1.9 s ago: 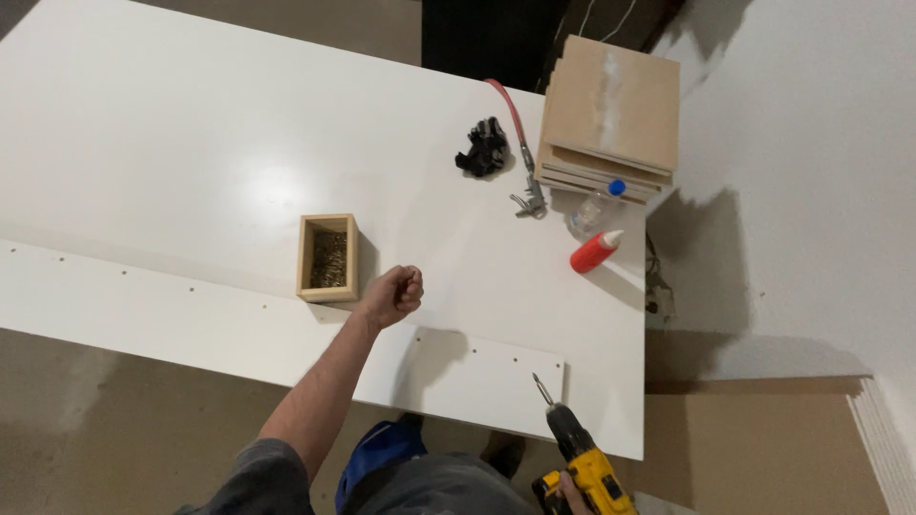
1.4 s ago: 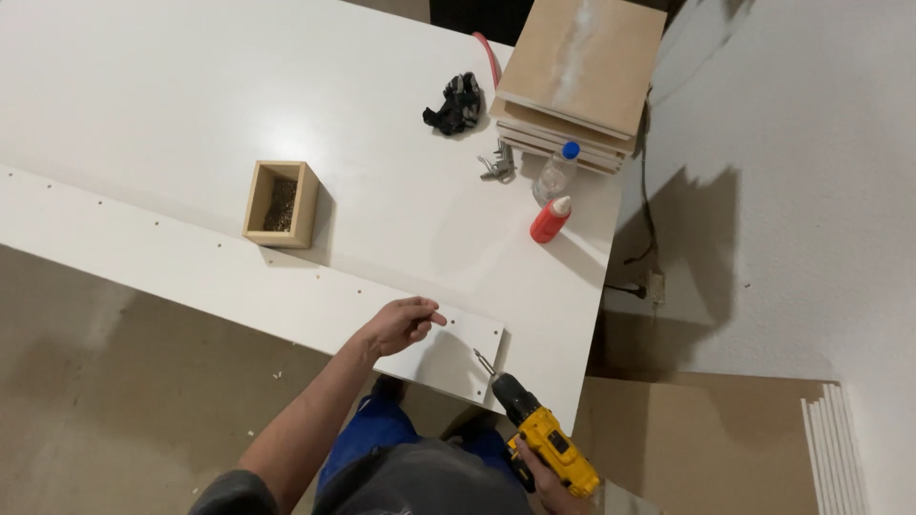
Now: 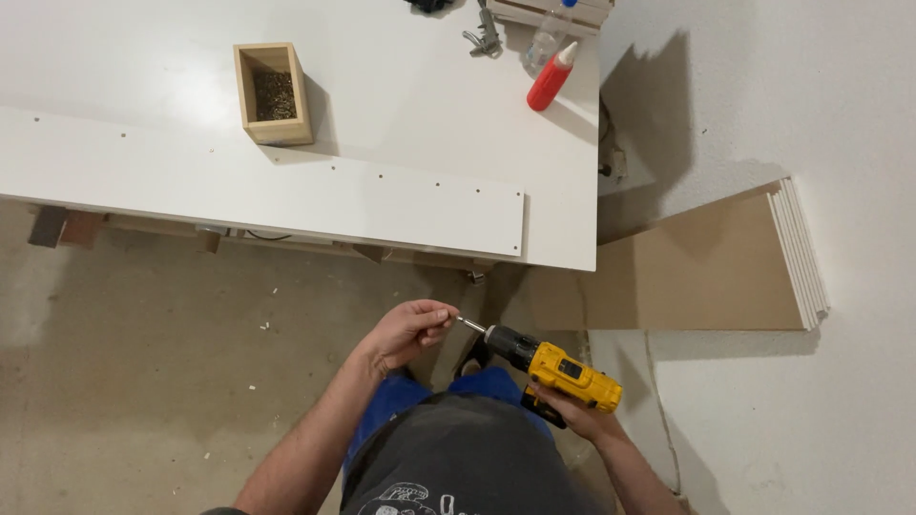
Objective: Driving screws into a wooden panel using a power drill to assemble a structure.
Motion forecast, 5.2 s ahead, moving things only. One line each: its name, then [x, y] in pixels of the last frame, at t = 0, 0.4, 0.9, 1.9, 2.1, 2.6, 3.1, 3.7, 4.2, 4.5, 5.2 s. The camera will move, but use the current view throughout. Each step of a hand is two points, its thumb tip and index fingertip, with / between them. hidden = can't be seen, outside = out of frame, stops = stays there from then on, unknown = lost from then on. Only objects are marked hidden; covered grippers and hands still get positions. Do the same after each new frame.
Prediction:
yellow and black cordless drill: [555, 370] [555, 364] [571, 309] [487, 216] [489, 216] [492, 222] [496, 227] [500, 225] [518, 262] [532, 300] [524, 281]
small metal screw: [457, 318] [456, 325] [476, 295] hidden hidden hidden hidden hidden hidden [471, 242] [471, 242]
left hand: [448, 316]/[457, 316] [456, 323]/[465, 325] [473, 294]/[473, 295] [467, 249]/[465, 243] [467, 248]/[465, 244] [466, 250]/[465, 246] [468, 251]/[469, 248] [469, 253]/[468, 248] [436, 237]/[440, 232] [422, 252]/[427, 250] [436, 253]/[441, 252]
right hand: [537, 391]/[535, 373] [546, 392]/[544, 364] [559, 339]/[578, 342] [497, 240]/[510, 241] [499, 240]/[511, 242] [500, 245]/[512, 246] [498, 246]/[515, 249] [507, 244]/[519, 247] [517, 285]/[523, 279] [518, 312]/[529, 321] [513, 300]/[518, 298]

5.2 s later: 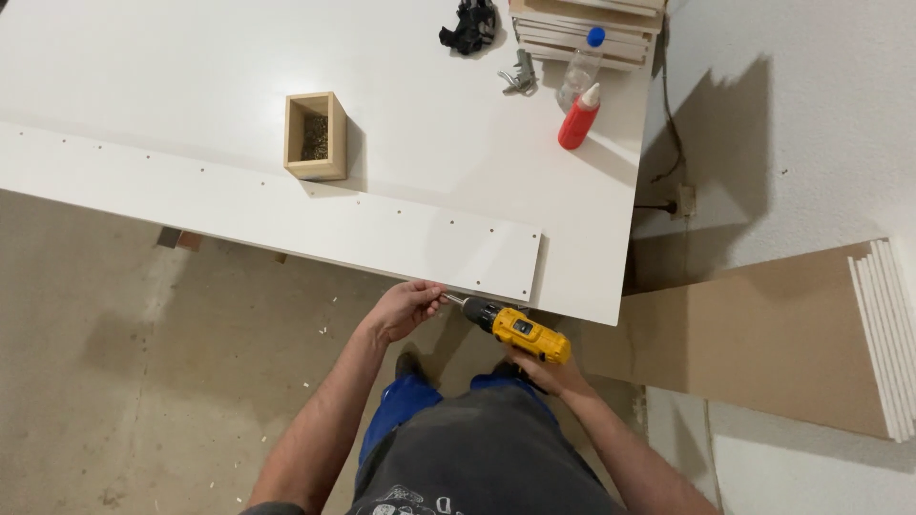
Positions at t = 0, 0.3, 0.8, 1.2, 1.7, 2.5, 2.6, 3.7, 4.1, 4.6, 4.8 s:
yellow and black cordless drill: [518, 330] [497, 325] [434, 253] [410, 246] [399, 250] [407, 252] [407, 251] [412, 256] [440, 321] [442, 336] [435, 329]
small metal screw: [442, 293] [432, 290] [419, 262] hidden hidden hidden hidden hidden [414, 265] stops
left hand: [438, 291]/[444, 290] [426, 283]/[431, 287] [415, 265]/[424, 264] [421, 266]/[433, 264] [419, 268]/[429, 268] [419, 267]/[425, 271] [418, 267]/[424, 271] [407, 241]/[415, 240] [386, 277]/[393, 281] [373, 298]/[378, 295] [360, 297]/[364, 295]
right hand: [503, 349]/[510, 348] [483, 345]/[487, 336] [421, 286]/[446, 277] [407, 270]/[426, 277] [399, 271]/[418, 278] [400, 269]/[420, 280] [400, 268]/[418, 280] [414, 276]/[427, 282] [419, 331]/[436, 342] [414, 347]/[435, 367] [416, 347]/[435, 360]

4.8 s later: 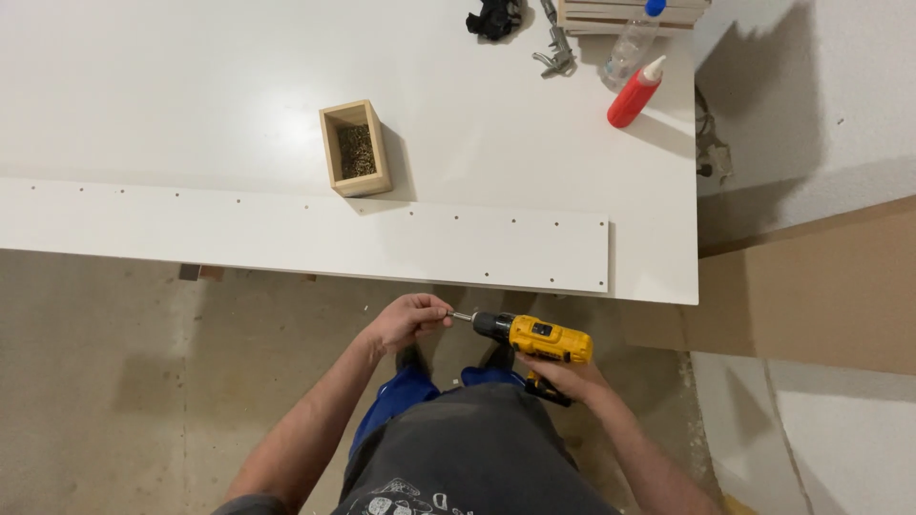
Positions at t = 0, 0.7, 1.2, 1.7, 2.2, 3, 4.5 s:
yellow and black cordless drill: [537, 336] [422, 246] [409, 251] [413, 253] [409, 253] [451, 347] [341, 247]
small metal screw: [449, 313] hidden hidden hidden hidden [417, 259] [417, 259]
left hand: [445, 313]/[449, 310] [424, 267]/[434, 259] [426, 266]/[434, 262] [424, 266]/[433, 264] [415, 269]/[431, 258] [376, 283]/[383, 279] [361, 259]/[368, 253]
right hand: [522, 358]/[542, 368] [418, 271]/[438, 276] [409, 271]/[426, 280] [409, 274]/[426, 285] [409, 273]/[426, 278] [428, 354]/[442, 375] [328, 280]/[353, 283]

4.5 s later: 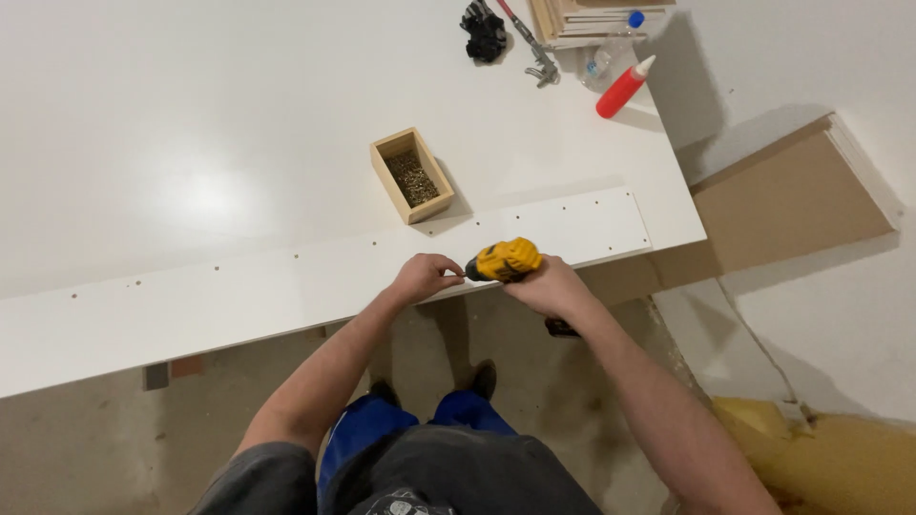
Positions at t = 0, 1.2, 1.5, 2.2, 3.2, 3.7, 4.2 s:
yellow and black cordless drill: [504, 260] [474, 262] [476, 263] [498, 301] [484, 349] [459, 361] [388, 287]
small metal screw: hidden hidden hidden hidden [399, 326] [366, 336] hidden
left hand: [460, 282]/[462, 275] [454, 286]/[455, 281] [453, 290]/[456, 280] [430, 279]/[431, 272] [390, 323]/[392, 318] [368, 329]/[367, 331] [386, 304]/[392, 294]
right hand: [508, 292]/[520, 291] [481, 280]/[493, 287] [482, 279]/[494, 289] [496, 323]/[503, 317] [475, 370]/[478, 373] [445, 380]/[454, 384] [389, 311]/[410, 316]

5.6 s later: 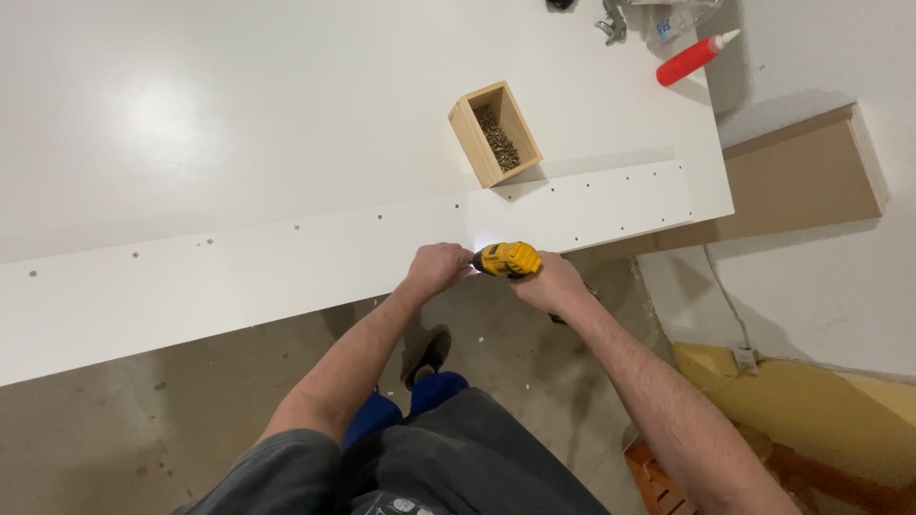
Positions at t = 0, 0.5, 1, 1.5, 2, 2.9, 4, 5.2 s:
yellow and black cordless drill: [507, 259] [508, 259] [518, 336] [504, 329] [526, 337] [414, 277] [421, 284] [459, 353]
small metal screw: hidden hidden hidden [431, 308] [427, 310] hidden hidden [390, 282]
left hand: [468, 273]/[467, 264] [467, 271]/[466, 260] [411, 292]/[410, 283] [413, 299]/[415, 292] [420, 296]/[421, 296] [387, 283]/[395, 273] [394, 290]/[397, 279] [334, 305]/[340, 301]
right hand: [517, 277]/[522, 286] [517, 276]/[522, 282] [504, 355]/[507, 346] [497, 357]/[490, 326] [515, 355]/[521, 363] [424, 302]/[441, 300] [432, 303]/[444, 305] [450, 375]/[452, 357]

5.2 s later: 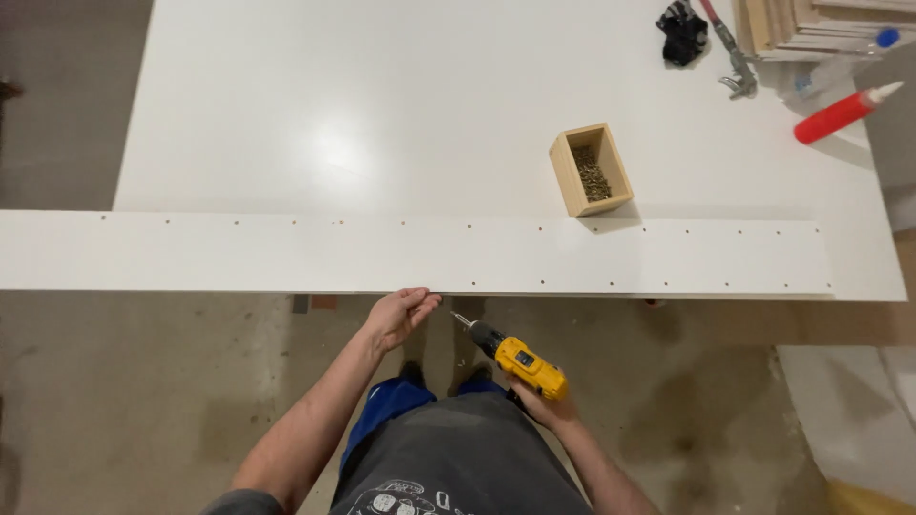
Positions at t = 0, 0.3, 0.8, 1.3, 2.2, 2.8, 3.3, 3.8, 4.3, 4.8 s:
yellow and black cordless drill: [521, 362] [509, 351] [501, 356] [449, 349] [431, 307] [398, 266] [403, 266] [400, 267] [408, 265] [454, 349]
small metal screw: hidden hidden [421, 305] [404, 291] [402, 280] hidden hidden hidden hidden [403, 279]
left hand: [423, 292]/[428, 292] [420, 300]/[426, 291] [415, 291]/[416, 289] [400, 272]/[407, 275] [395, 277]/[404, 282] [401, 287]/[410, 279] [401, 288]/[410, 281] [403, 289]/[407, 284] [403, 289]/[405, 283] [369, 281]/[380, 269]
right hand: [507, 380]/[514, 364] [497, 374]/[495, 350] [484, 362]/[493, 374] [432, 356]/[435, 361] [417, 330]/[439, 329] [394, 287]/[419, 293] [397, 285]/[417, 292] [399, 288]/[416, 298] [406, 287]/[419, 297] [439, 363]/[447, 357]

